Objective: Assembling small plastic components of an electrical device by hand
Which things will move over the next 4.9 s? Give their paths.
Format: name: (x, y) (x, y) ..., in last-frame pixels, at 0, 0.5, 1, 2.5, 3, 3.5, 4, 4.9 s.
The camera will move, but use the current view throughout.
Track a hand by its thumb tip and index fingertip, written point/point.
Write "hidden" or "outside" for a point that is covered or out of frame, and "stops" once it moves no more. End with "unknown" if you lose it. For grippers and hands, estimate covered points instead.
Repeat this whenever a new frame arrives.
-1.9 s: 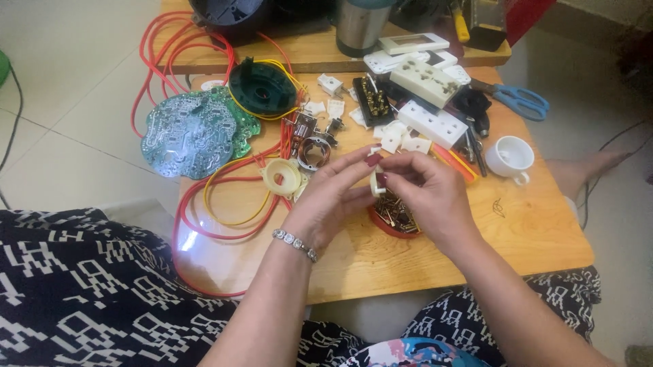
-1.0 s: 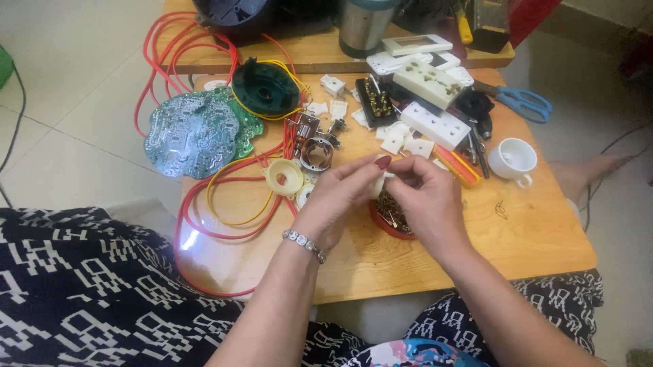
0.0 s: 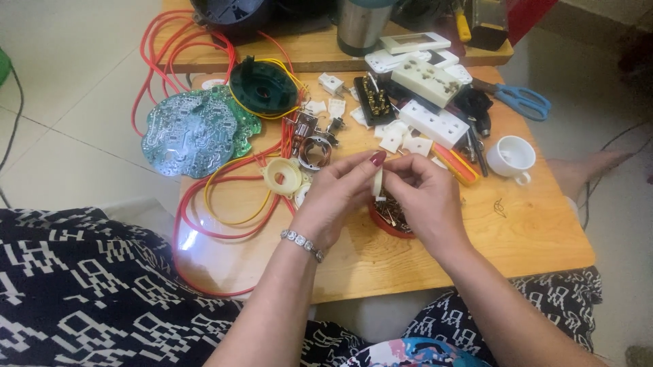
cream round plastic cover with center hole: (379, 182) (373, 177) (369, 177) (367, 186) (373, 170) (371, 180) (364, 182) (369, 175)
left hand: (382, 158)/(374, 157) (373, 148)/(369, 152) (368, 147)/(375, 167) (379, 163)/(366, 141) (394, 170)/(377, 142) (377, 146)/(370, 156) (369, 154)/(365, 161) (377, 152)/(373, 147)
right hand: (378, 176)/(382, 169) (381, 177)/(376, 164) (384, 179)/(379, 167) (380, 180)/(375, 170) (389, 181)/(379, 173) (381, 179)/(376, 168) (376, 182)/(369, 171) (374, 178)/(371, 164)

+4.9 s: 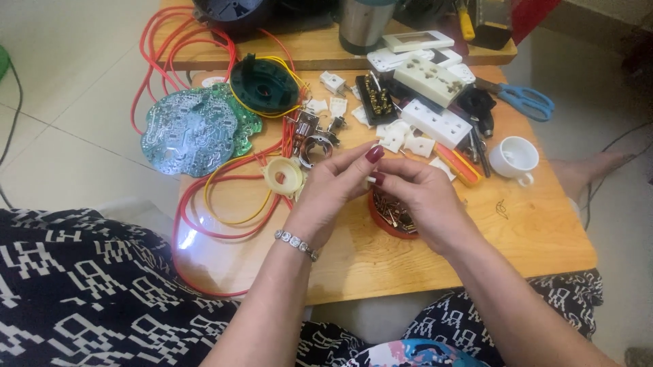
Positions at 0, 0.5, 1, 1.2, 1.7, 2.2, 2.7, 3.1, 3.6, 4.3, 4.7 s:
cream round plastic cover with center hole: (369, 176) (377, 177) (367, 160) (365, 162) (375, 171) (372, 172) (372, 172) (379, 173) (376, 170) (364, 156) (363, 156)
left hand: (378, 152)/(374, 147) (383, 159)/(380, 151) (353, 140)/(369, 149) (344, 137)/(369, 150) (369, 143)/(383, 150) (375, 138)/(385, 145) (371, 145)/(376, 140) (377, 154)/(377, 143) (361, 141)/(388, 161) (345, 133)/(376, 148) (342, 124)/(379, 145)
right hand: (374, 179)/(372, 165) (384, 178)/(379, 168) (391, 153)/(385, 148) (388, 155)/(384, 151) (380, 165)/(381, 160) (378, 165)/(379, 160) (382, 170)/(380, 163) (386, 165)/(383, 157) (389, 155)/(379, 146) (369, 165)/(365, 158) (385, 160)/(378, 157)

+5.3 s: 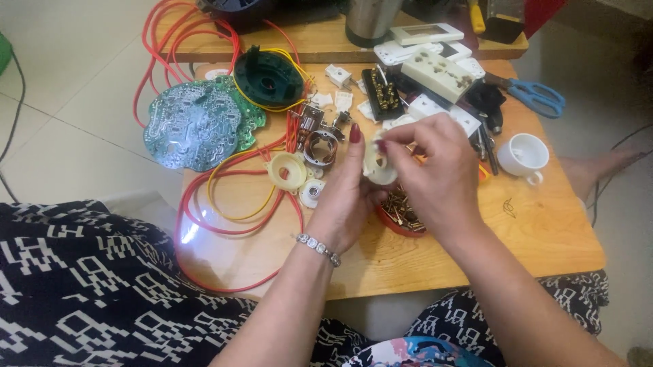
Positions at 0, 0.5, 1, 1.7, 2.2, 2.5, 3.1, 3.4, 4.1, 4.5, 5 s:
cream round plastic cover with center hole: (379, 160) (370, 161) (372, 156) (369, 161) (384, 157) (380, 152) (374, 149) (373, 148) (371, 142) (383, 152) (374, 154)
left hand: (357, 127)/(383, 145) (350, 125)/(382, 148) (348, 122)/(383, 143) (357, 128)/(370, 146) (388, 144)/(383, 128) (364, 130)/(379, 123) (357, 126)/(376, 121) (353, 127)/(373, 127) (352, 115)/(377, 117) (362, 124)/(391, 127) (350, 125)/(390, 143)
right hand: (389, 143)/(383, 138) (374, 152)/(374, 147) (387, 147)/(385, 139) (381, 158)/(373, 149) (395, 159)/(390, 153) (394, 155)/(393, 149) (396, 158)/(386, 148) (391, 162)/(383, 154) (394, 151)/(384, 145) (401, 150)/(397, 141) (399, 146)/(392, 144)

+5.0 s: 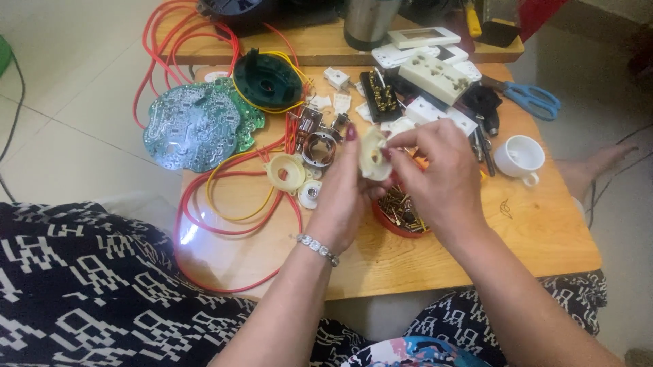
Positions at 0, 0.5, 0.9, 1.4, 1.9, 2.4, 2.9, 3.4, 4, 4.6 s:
cream round plastic cover with center hole: (373, 156) (379, 160) (381, 164) (392, 161) (383, 161) (376, 151) (375, 152) (381, 158) (376, 159) (375, 158)
left hand: (350, 127)/(389, 145) (362, 135)/(389, 153) (361, 136)/(389, 161) (388, 142)/(385, 126) (375, 139)/(383, 130) (365, 138)/(368, 127) (364, 137)/(367, 129) (375, 140)/(377, 130) (373, 144)/(372, 135) (380, 148)/(372, 131)
right hand: (398, 148)/(391, 146) (395, 153)/(396, 149) (391, 151)/(391, 147) (404, 149)/(404, 149) (387, 152)/(385, 148) (390, 165)/(387, 162) (389, 165)/(388, 161) (402, 160)/(396, 161) (383, 171)/(386, 170) (386, 173)/(385, 174)

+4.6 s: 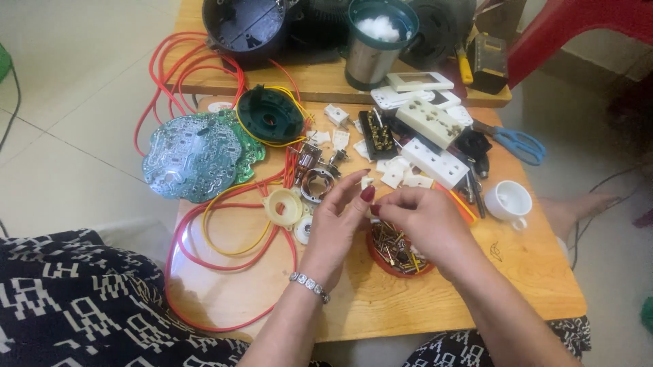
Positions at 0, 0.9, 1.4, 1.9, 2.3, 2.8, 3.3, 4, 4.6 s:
cream round plastic cover with center hole: (368, 197) (379, 198) stops
left hand: (374, 189)/(367, 170) (388, 199)/(377, 176) (389, 197)/(379, 173) (384, 193)/(375, 171) (380, 181)/(377, 175) (393, 187)/(386, 162) (390, 185)/(384, 166) (393, 183)/(382, 177) (384, 179)/(385, 164)
right hand: (378, 211)/(378, 211) (391, 202)/(388, 199) (389, 195)/(384, 191) (389, 205)/(386, 201) (390, 203)/(389, 191) (394, 197)/(389, 191) (394, 197)/(389, 190) (393, 198)/(388, 189) (389, 196)/(386, 186)

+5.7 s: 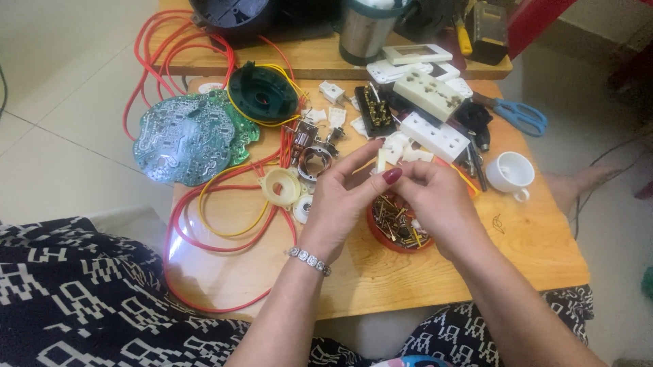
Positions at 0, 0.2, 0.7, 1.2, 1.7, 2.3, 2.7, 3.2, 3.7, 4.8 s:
cream round plastic cover with center hole: (384, 166) (384, 167) (370, 164) (371, 178) (358, 183) (369, 175) (360, 171) (362, 170) (365, 168) (345, 169)
left hand: (400, 173)/(380, 142) (400, 172)/(380, 141) (340, 132)/(371, 132) (344, 140)/(382, 154) (326, 140)/(377, 165) (346, 138)/(379, 151) (323, 136)/(366, 139) (343, 154)/(349, 148) (353, 148)/(366, 159) (314, 150)/(354, 135)
right hand: (392, 175)/(389, 180) (389, 177)/(384, 184) (409, 153)/(404, 153) (381, 163)/(376, 158) (360, 175)/(362, 171) (396, 156)/(392, 150) (394, 164)/(390, 156) (417, 150)/(413, 144) (377, 160)/(364, 146) (373, 174)/(363, 164)

